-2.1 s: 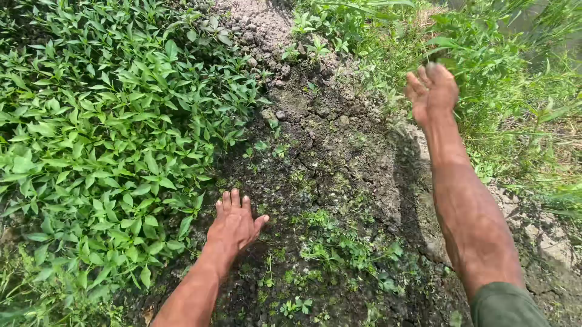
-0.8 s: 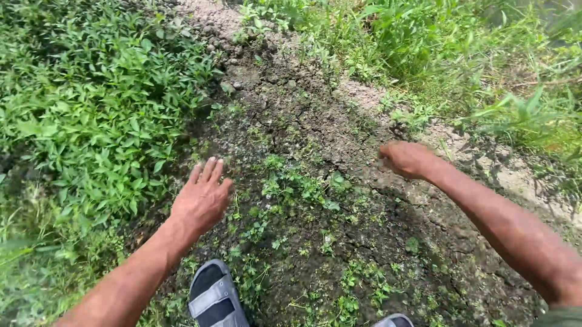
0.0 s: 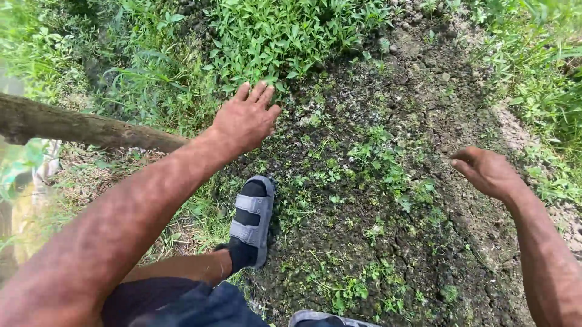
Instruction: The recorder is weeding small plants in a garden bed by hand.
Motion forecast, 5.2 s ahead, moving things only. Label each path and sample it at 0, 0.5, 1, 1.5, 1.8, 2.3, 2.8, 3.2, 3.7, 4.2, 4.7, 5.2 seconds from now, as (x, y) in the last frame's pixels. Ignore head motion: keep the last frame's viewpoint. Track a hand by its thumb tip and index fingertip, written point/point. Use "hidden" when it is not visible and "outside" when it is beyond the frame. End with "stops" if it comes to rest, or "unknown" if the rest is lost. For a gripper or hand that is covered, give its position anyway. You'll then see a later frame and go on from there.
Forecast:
left hand: (273, 133)/(275, 108) (213, 142)/(217, 129) (182, 141)/(187, 124) (162, 105)/(161, 95) (199, 116)/(199, 110) (237, 105)/(238, 106) (253, 102)/(251, 101) (241, 109)/(243, 108) (242, 107)/(242, 106) (251, 114)/(256, 108) (248, 182)/(246, 178) (156, 180)/(136, 179)
right hand: (453, 163)/(453, 159) (421, 163)/(421, 162) (418, 158)/(417, 156) (407, 144)/(408, 142) (405, 140)/(406, 143) (366, 136)/(365, 137) (351, 139)/(354, 141) (349, 139)/(347, 139) (355, 145)/(353, 145) (360, 151)/(359, 151) (374, 157)/(372, 161) (413, 157)/(410, 153)

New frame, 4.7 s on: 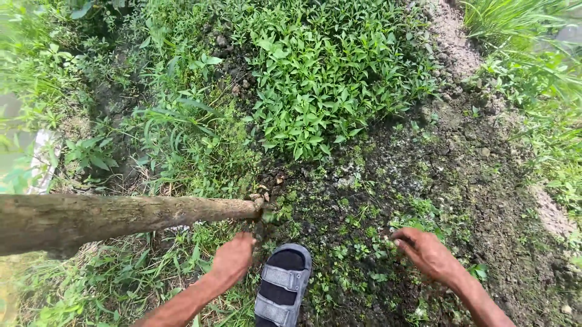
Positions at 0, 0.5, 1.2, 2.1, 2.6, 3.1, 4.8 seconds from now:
left hand: (250, 249)/(248, 241) (143, 254)/(119, 248) (6, 283)/outside (144, 128)/(127, 93) (117, 140)/(113, 121) (139, 46)/(134, 18) (300, 72)/(319, 41)
right hand: (398, 243)/(394, 244) (449, 261)/(444, 250) (525, 301)/(514, 283) (128, 168)/(125, 146) (165, 97)/(179, 88) (187, 92)/(197, 84) (269, 133)/(274, 130)

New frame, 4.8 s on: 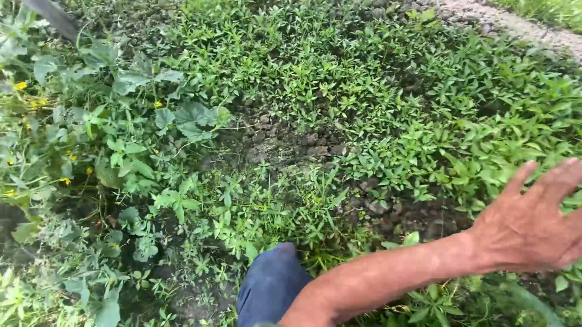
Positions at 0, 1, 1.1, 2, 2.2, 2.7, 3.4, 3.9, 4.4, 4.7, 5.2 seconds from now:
four-leaf weed seedling: (405, 243) (405, 243) (405, 243) (405, 243) (405, 243) (405, 243) (405, 243) (405, 243) (405, 243) (424, 288) hidden
left hand: outside (523, 229)/(530, 181) (522, 246)/(523, 195) (432, 245)/(425, 232) (424, 232)/(413, 216) outside/(454, 285) (330, 203)/(304, 177) (439, 271)/(447, 241) (414, 279)/(450, 264) (424, 278)/(432, 277) (419, 266)/(421, 259)
right hand: (503, 309)/(507, 300) (525, 264)/(520, 253) (525, 272)/(519, 261) (423, 326)/(419, 307) outside outside outside outside (462, 290)/(455, 285) (432, 312)/(441, 306) (437, 301)/(433, 294)

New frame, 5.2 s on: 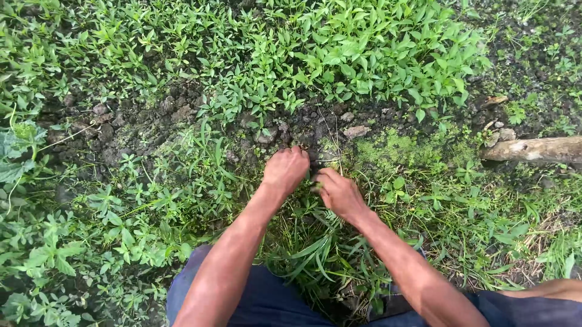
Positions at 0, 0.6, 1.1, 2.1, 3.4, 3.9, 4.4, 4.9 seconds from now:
left hand: (295, 164)/(295, 158) (219, 196)/(199, 188) (267, 172)/(261, 153) (267, 152)/(261, 139) (250, 135)/(236, 135) (248, 137)/(235, 137) (214, 144)/(209, 147) (207, 140)/(192, 134)
right hand: (322, 186)/(318, 182) (286, 198)/(286, 198) (294, 167)/(295, 158) (337, 187)/(325, 186) (306, 141)/(304, 137) (302, 101)/(304, 103) (264, 123)/(271, 119) (254, 169)/(261, 164)

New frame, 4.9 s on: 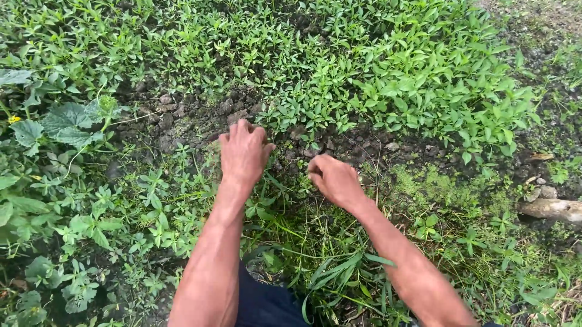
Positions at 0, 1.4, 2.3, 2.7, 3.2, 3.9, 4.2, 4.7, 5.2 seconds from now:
leafy weed stalk: (264, 202) (264, 202) (264, 202) (264, 202) (251, 241) (231, 244) stops
left hand: (272, 149)/(260, 141) (211, 169)/(184, 171) (234, 178)/(243, 167) (219, 165)/(227, 158) (244, 168)/(246, 156) (222, 165)/(216, 155) (240, 148)/(234, 132) (213, 144)/(212, 151) (220, 175)/(225, 174)
right hand: (308, 183)/(314, 179) (274, 211)/(285, 208) (259, 187)/(263, 165) (261, 174)/(260, 175) (279, 237)/(274, 228) (278, 207)/(281, 204) (275, 168)/(269, 169) (274, 174)/(272, 172) (251, 163)/(247, 162)

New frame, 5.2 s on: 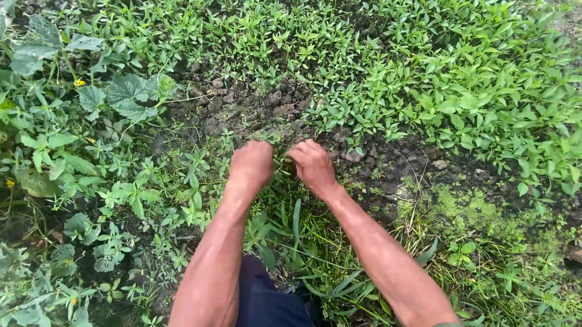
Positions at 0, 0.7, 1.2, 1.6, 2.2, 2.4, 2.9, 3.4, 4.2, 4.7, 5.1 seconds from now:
left hand: (260, 163)/(264, 162) (254, 129)/(240, 116) (232, 120)/(226, 124) (197, 121)/(193, 127) (225, 151)/(228, 159) (229, 180)/(227, 174) (265, 154)/(247, 149) (205, 136)/(186, 130) (160, 135)/(163, 138) (167, 136)/(166, 130) (187, 125)/(182, 116)
right hand: (292, 155)/(288, 155) (286, 141)/(283, 130) (260, 178)/(270, 144) (267, 161)/(259, 161) (292, 222)/(302, 220) (298, 223)/(300, 217) (301, 233)/(299, 215) (304, 226)/(304, 221) (303, 228)/(303, 217) (306, 231)/(308, 222) (309, 222)/(309, 212)

